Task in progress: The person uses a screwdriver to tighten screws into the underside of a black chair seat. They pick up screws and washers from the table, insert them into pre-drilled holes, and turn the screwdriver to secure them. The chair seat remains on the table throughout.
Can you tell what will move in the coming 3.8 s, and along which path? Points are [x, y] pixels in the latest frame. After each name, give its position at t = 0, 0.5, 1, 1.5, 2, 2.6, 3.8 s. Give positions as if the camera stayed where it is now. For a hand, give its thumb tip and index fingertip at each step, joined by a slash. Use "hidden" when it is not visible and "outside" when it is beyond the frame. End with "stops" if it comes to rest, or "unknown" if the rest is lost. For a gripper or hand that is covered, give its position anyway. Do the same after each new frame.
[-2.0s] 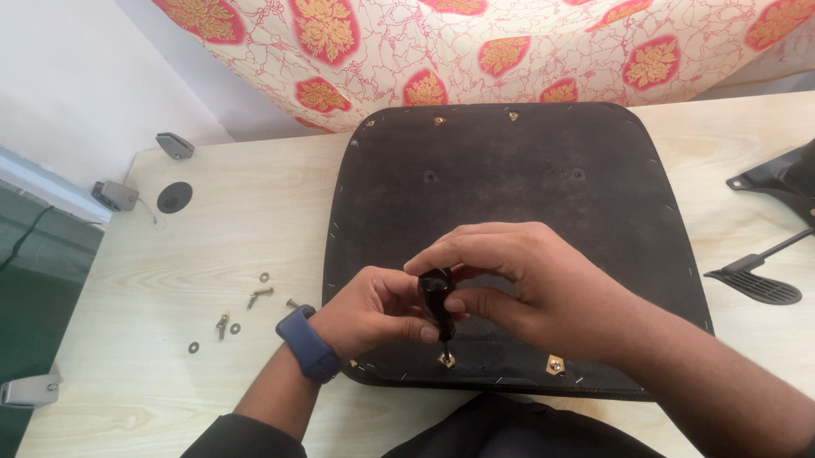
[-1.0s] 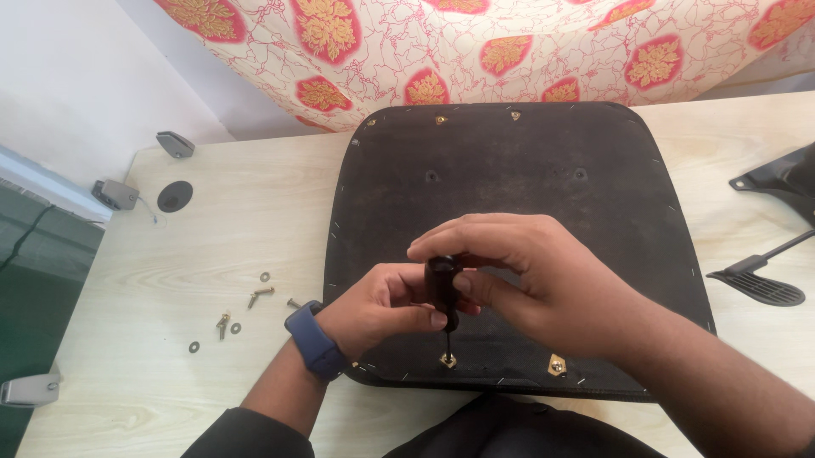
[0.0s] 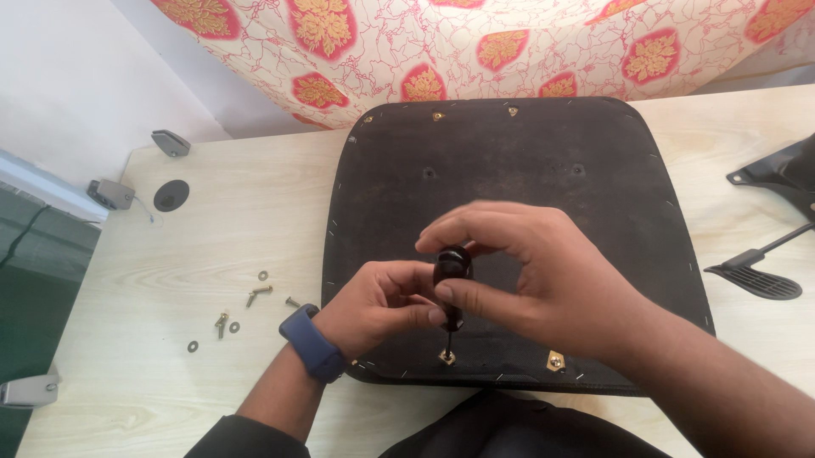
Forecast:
left hand: [441, 315]/[459, 287] [441, 309]/[449, 277] [443, 327]/[444, 296] [442, 327]/[449, 286] [440, 327]/[457, 301] [445, 324]/[455, 302] [437, 332]/[448, 294]
right hand: [445, 291]/[429, 248] [431, 308]/[429, 254] [440, 292]/[426, 249] [445, 289]/[420, 247] [459, 298]/[427, 269] [435, 316]/[425, 253] [435, 312]/[416, 254]

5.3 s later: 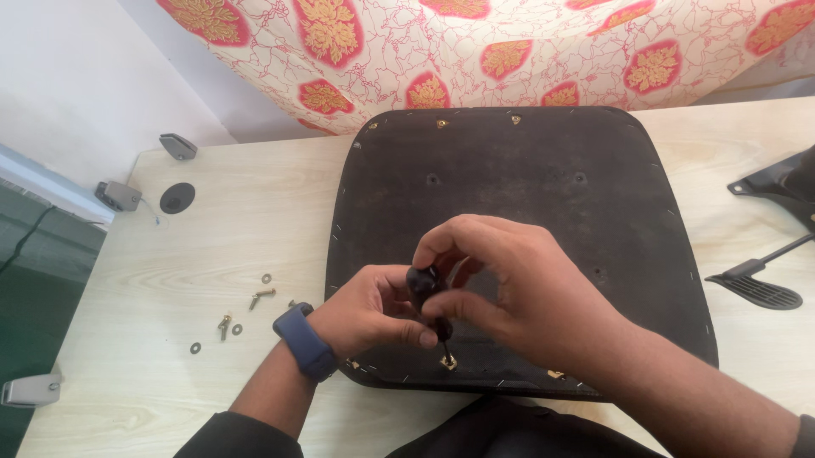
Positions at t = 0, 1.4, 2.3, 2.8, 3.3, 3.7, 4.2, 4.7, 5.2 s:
black-handled screwdriver: [434, 314] [490, 282] [525, 295] stops
left hand: [433, 341]/[446, 308] [439, 374]/[457, 361] [446, 364]/[455, 352] [449, 372]/[462, 358] [455, 366]/[460, 362] [459, 373]/[461, 367] [455, 360]/[455, 359] [458, 372]/[467, 356] [460, 378]/[471, 360]
right hand: [428, 310]/[423, 262] [517, 240]/[516, 210] [550, 269]/[562, 246] [553, 268]/[562, 249] stops

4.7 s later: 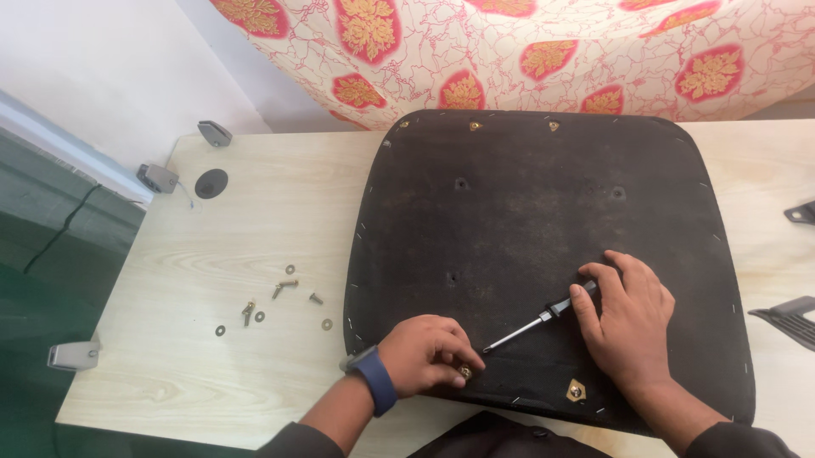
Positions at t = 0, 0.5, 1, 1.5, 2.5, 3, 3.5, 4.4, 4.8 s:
metal screw: [465, 370] [462, 371] [464, 372] [464, 371] [466, 371] [465, 372] [464, 372] [468, 374] [464, 338]
left hand: [469, 385]/[480, 370] [470, 391]/[483, 374] [471, 386]/[479, 376] [471, 382]/[483, 371] [468, 371]/[484, 356] [467, 369]/[482, 362] [464, 369]/[473, 366] [467, 374]/[476, 374] [473, 352]/[471, 342]

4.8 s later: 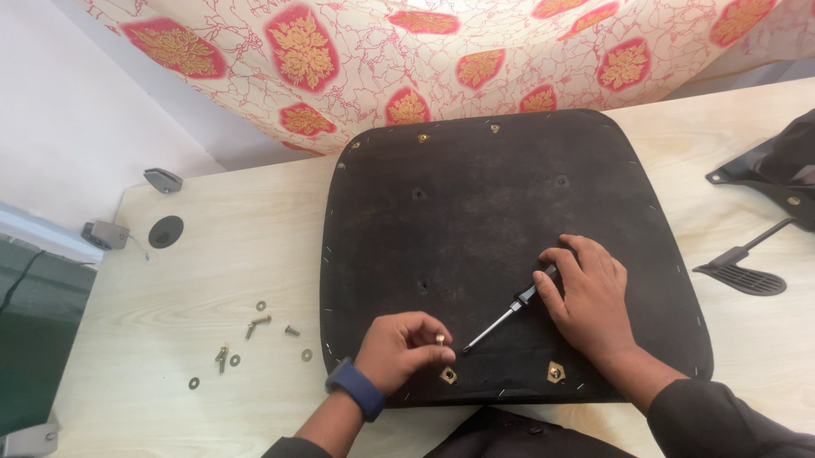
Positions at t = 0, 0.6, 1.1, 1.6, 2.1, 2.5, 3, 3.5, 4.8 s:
black-handled screwdriver: [517, 305] [514, 304] [512, 303] [512, 304] [500, 285] [500, 273] [490, 272] [509, 284] [563, 328]
metal screw: [439, 340] [330, 343] [257, 345] [267, 354] stops
left hand: [451, 352]/[447, 343] [303, 310]/[296, 293] [269, 354]/[257, 342] [240, 328]/[237, 335] [348, 310]/[325, 316] [351, 307]/[330, 312] [348, 305]/[334, 313] [359, 301]/[322, 273] [540, 377]/[534, 369]
right hand: [539, 275]/[546, 257] [536, 275]/[543, 259] [535, 275]/[542, 259] [535, 276]/[543, 257] [537, 278]/[543, 254] [535, 277]/[546, 254] [526, 270]/[534, 245] [546, 283]/[550, 255] [562, 326]/[559, 271]

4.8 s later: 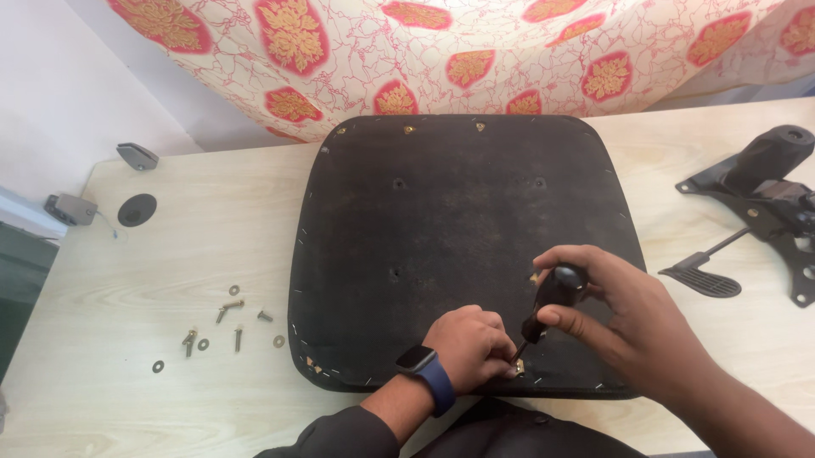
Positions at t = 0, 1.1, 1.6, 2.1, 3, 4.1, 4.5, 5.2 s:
black-handled screwdriver: [541, 318] [552, 322] [565, 335] [580, 346] [566, 340] [558, 331] [561, 328] [555, 329]
left hand: [516, 369]/[511, 361] [525, 367]/[520, 361] [527, 369]/[521, 363] [529, 371]/[521, 363] [527, 363]/[532, 351] [533, 369]/[528, 359] [533, 369]/[529, 359] [525, 366]/[528, 358]
right hand: [540, 315]/[541, 262] [544, 331]/[539, 270] [568, 347]/[557, 307] [607, 379]/[591, 347] [581, 365]/[564, 320] [591, 339]/[558, 288] [590, 335]/[560, 302] [574, 338]/[546, 299]

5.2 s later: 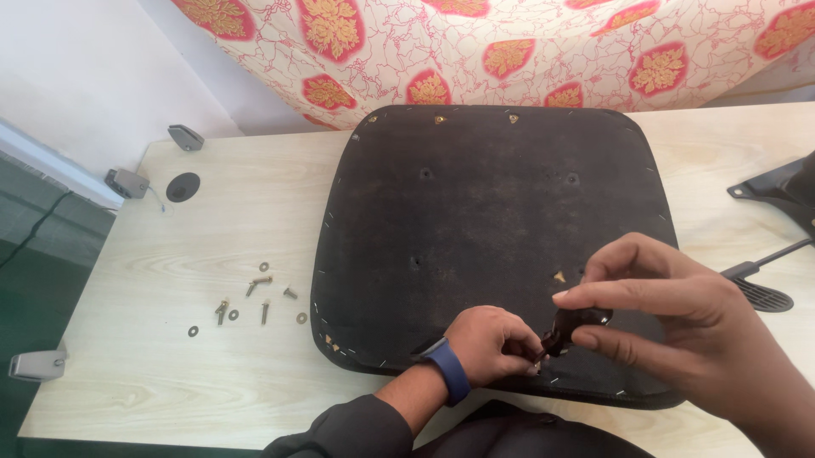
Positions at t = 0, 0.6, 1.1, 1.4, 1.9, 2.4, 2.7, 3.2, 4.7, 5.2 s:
black-handled screwdriver: [567, 332] [570, 325] [565, 327] [568, 328] [573, 326] [575, 332] [579, 335] [571, 344] [590, 325] [570, 329]
right hand: [587, 344]/[560, 300] [601, 342]/[575, 291] [595, 338]/[569, 285] [600, 339]/[570, 294] [609, 322]/[570, 287] [601, 340]/[567, 313] [607, 347]/[564, 336] [576, 350]/[594, 345] [583, 319]/[609, 287] [576, 336]/[554, 279]

